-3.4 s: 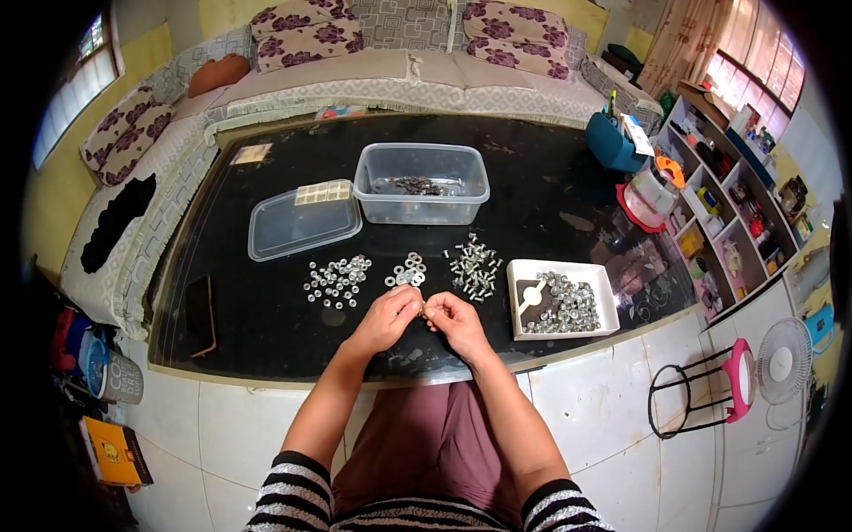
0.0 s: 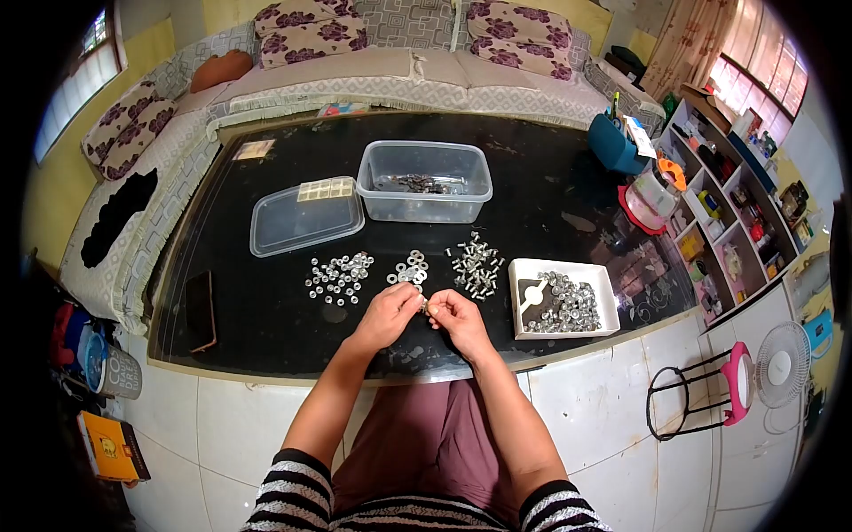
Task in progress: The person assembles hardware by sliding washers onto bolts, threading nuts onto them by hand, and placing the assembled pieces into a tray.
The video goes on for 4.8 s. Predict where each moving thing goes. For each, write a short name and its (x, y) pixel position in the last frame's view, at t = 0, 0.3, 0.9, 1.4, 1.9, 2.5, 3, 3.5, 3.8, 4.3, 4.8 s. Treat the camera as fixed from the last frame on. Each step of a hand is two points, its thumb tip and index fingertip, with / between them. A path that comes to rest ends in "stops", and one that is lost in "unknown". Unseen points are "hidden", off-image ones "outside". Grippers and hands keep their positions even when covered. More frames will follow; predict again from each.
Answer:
small silver nut: (423, 303) (423, 303) (424, 302) (424, 303) (424, 302) (424, 303) (425, 302) (426, 302) (426, 302) (420, 301) (335, 265)
left hand: (421, 306)/(417, 304) (419, 304)/(417, 302) (419, 299)/(419, 301) (421, 302)/(418, 300) (422, 301)/(416, 299) (419, 300)/(416, 301) (422, 305)/(418, 302) (420, 308)/(417, 302) (422, 303)/(417, 303) (417, 299)/(413, 294) (335, 269)/(330, 263)

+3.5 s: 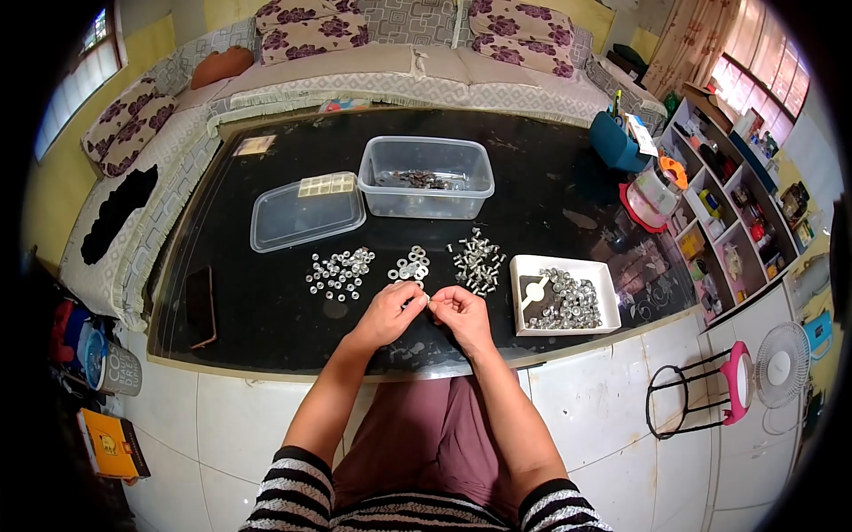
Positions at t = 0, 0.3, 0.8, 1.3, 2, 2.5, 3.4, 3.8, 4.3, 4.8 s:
small silver nut: (427, 298) (428, 298) (422, 296) (336, 260) hidden hidden hidden hidden hidden hidden
short silver bolt: (430, 299) (432, 299) (431, 300) (436, 300) (433, 300) (433, 303) (463, 250) hidden hidden hidden
left hand: (421, 304)/(419, 298) (423, 299)/(418, 299) (419, 295)/(414, 290) (336, 264)/(331, 259) (364, 280)/(362, 260) (426, 310)/(432, 292) (410, 291)/(407, 278) stops

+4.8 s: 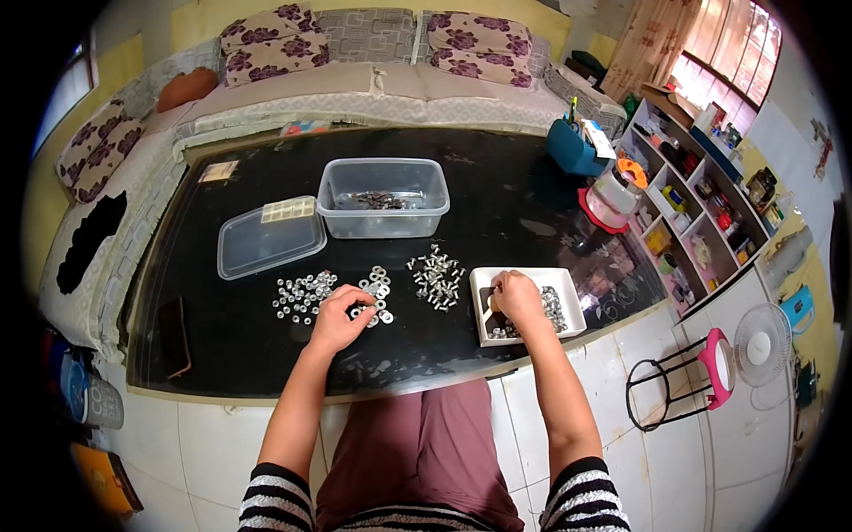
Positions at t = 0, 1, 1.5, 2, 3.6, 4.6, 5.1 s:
right hand: (499, 285)/(501, 286) (390, 310)/(385, 305) stops

